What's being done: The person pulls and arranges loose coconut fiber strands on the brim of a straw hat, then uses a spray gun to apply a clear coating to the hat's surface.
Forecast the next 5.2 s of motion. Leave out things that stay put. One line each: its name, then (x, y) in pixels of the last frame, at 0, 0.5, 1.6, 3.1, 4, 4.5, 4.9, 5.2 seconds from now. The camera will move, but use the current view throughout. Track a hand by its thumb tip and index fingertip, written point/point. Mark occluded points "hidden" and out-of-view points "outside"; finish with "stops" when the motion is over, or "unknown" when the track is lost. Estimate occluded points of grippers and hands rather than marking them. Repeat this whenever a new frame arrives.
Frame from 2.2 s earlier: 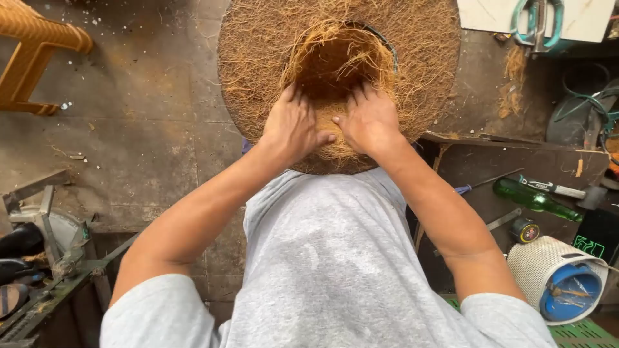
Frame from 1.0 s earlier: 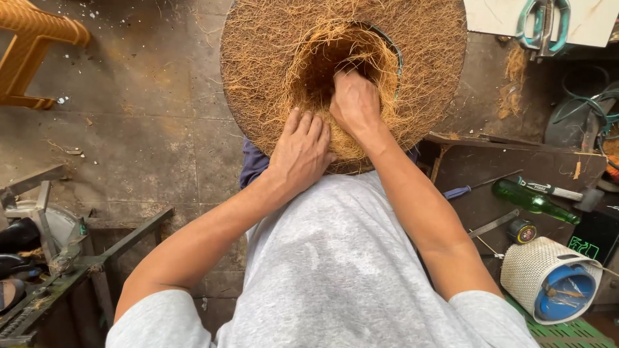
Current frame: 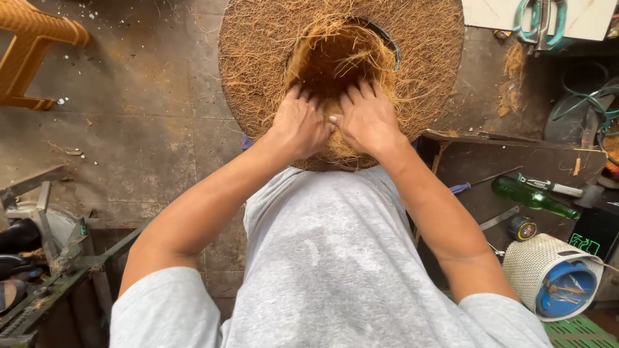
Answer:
left hand: (334, 125)/(323, 107) (343, 109)/(347, 97) outside outside outside outside outside outside
right hand: (332, 116)/(343, 97) (353, 111)/(347, 94) outside outside outside outside outside outside

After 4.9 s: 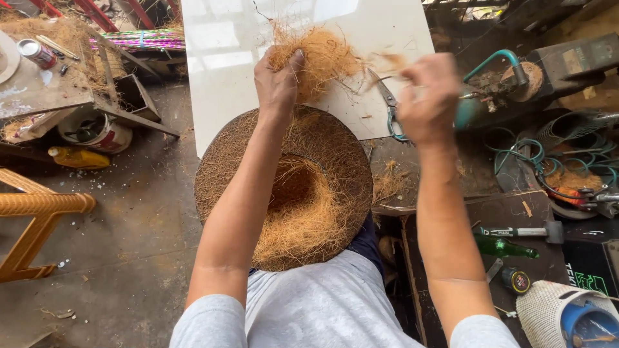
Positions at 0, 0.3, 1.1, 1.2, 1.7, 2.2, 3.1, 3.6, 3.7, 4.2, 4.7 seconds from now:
loose clump of coconut fiber: (315, 60) (317, 61) (294, 57) (293, 58) (288, 55) (301, 55) (315, 68) (335, 86) (336, 85) (347, 70) (340, 79)
coarse coconut fiber strands: (387, 66) (390, 67) (397, 71) (430, 71) (529, 109) hidden hidden hidden hidden hidden hidden
left hand: (303, 51)/(271, 47) (303, 51)/(271, 48) (271, 48)/(242, 51) (267, 48)/(239, 52) (263, 47)/(234, 53) (279, 47)/(263, 45) (277, 42)/(279, 44) (352, 95)/(351, 97) (344, 86)/(349, 95) (332, 61)/(341, 62) (316, 56)/(316, 55)
right hand: (412, 85)/(405, 79) (343, 93)/(354, 76) (411, 75)/(420, 81) (441, 73)/(446, 79) (567, 126)/(559, 126) (437, 99)/(433, 103) (425, 119)/(422, 125) (391, 125)/(387, 133) (429, 129)/(423, 141) (459, 125)/(499, 87) (354, 51)/(354, 47)

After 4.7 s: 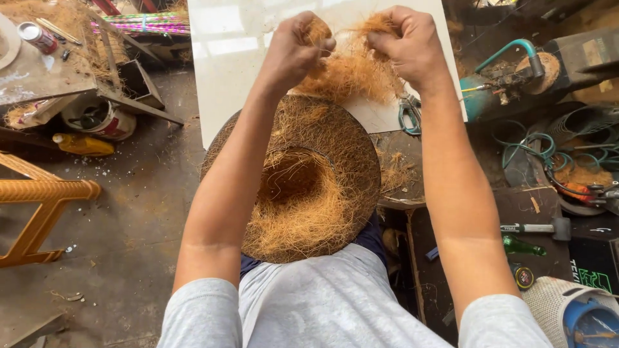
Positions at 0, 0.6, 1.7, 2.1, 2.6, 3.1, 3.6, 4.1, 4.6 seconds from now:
loose clump of coconut fiber: (350, 66) (365, 59) (348, 52) (355, 69) (327, 57) (341, 84) (341, 84) (341, 84) (331, 52)
fluffy tuft of coconut fiber: hidden hidden hidden hidden (490, 65) (325, 190) (298, 183) (283, 189) (111, 222)
left hand: (327, 42)/(326, 40) (346, 57)/(343, 53) (305, 53)/(304, 42) (322, 44)/(333, 42) (298, 43)/outside (341, 228)/(334, 182) (289, 189)/(288, 183) (295, 206)/(289, 186) (157, 248)/(128, 217)
right hand: (366, 37)/(367, 32) (405, 19)/(404, 8) (383, 36)/(389, 24) (373, 58)/(370, 52) (498, 65)/(502, 47) (345, 190)/(348, 185) (314, 196)/(309, 172) (330, 160)/(310, 135) (385, 38)/(382, 47)

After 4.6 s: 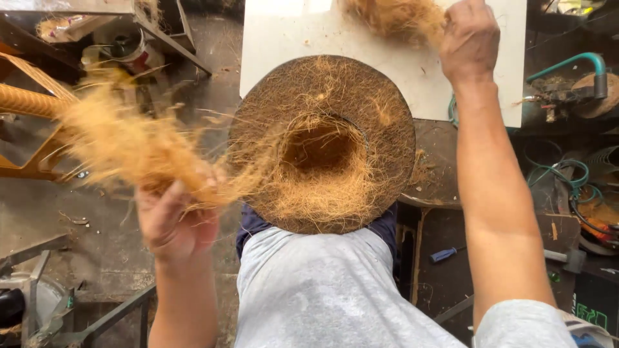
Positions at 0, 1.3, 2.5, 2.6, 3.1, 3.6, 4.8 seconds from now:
fluffy tuft of coconut fiber: (145, 145) (326, 159) (335, 160) (334, 157) (329, 154) (355, 157) (337, 210)
left hand: (186, 184)/(163, 144) (323, 181)/(324, 166) (330, 190)/(324, 156) (342, 194)/(337, 161) (330, 174)/(322, 171) (337, 173)/(302, 102) (300, 235)/(301, 224)
right hand: (458, 14)/(451, 25) (361, 157)/(361, 157) (353, 166)/(355, 143) (331, 177)/(337, 146) (330, 178)/(335, 147) (365, 167)/(375, 143) (386, 202)/(381, 195)

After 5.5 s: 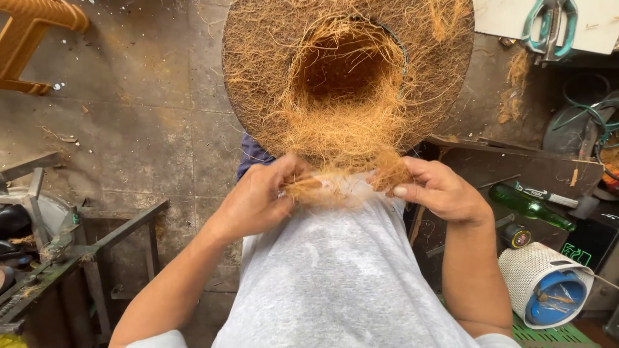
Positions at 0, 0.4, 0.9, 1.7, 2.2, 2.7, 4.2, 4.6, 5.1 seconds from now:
wide-brimmed coconut fiber hat: (347, 63) (347, 63) (347, 63) (339, 65) outside outside outside stops
fluffy tuft of coconut fiber: (346, 174) (363, 157) (341, 151) (342, 159) (374, 101) outside hidden hidden hidden
left hand: (304, 196)/(309, 182) (319, 145)/(332, 134) (301, 189)/(320, 168) (235, 103)/(219, 85) outside outside outside outside outside
right hand: (393, 186)/(375, 173) (430, 141)/(401, 132) (376, 169)/(363, 150) (438, 119)/(455, 95) outside outside outside outside outside

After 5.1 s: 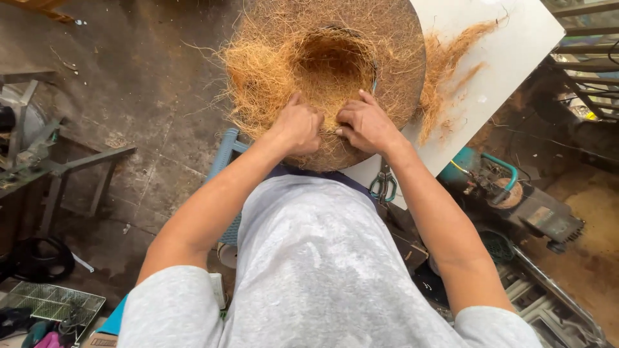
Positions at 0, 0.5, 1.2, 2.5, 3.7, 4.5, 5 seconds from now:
fluffy tuft of coconut fiber: (258, 82) (258, 82) (258, 82) (279, 92) (270, 88) (274, 94) (278, 94)
left hand: (312, 135)/(315, 129) (326, 127)/(329, 118) (347, 110)/(347, 116) (255, 90)/(241, 70) (275, 102)/(261, 79) (259, 92)/(240, 74) (260, 87)/(253, 64)
right hand: (337, 133)/(339, 124) (344, 112)/(338, 109) (349, 109)/(347, 112) (304, 115)/(305, 108) (290, 90)/(292, 96) (481, 108)/(484, 109) (412, 139)/(426, 129)

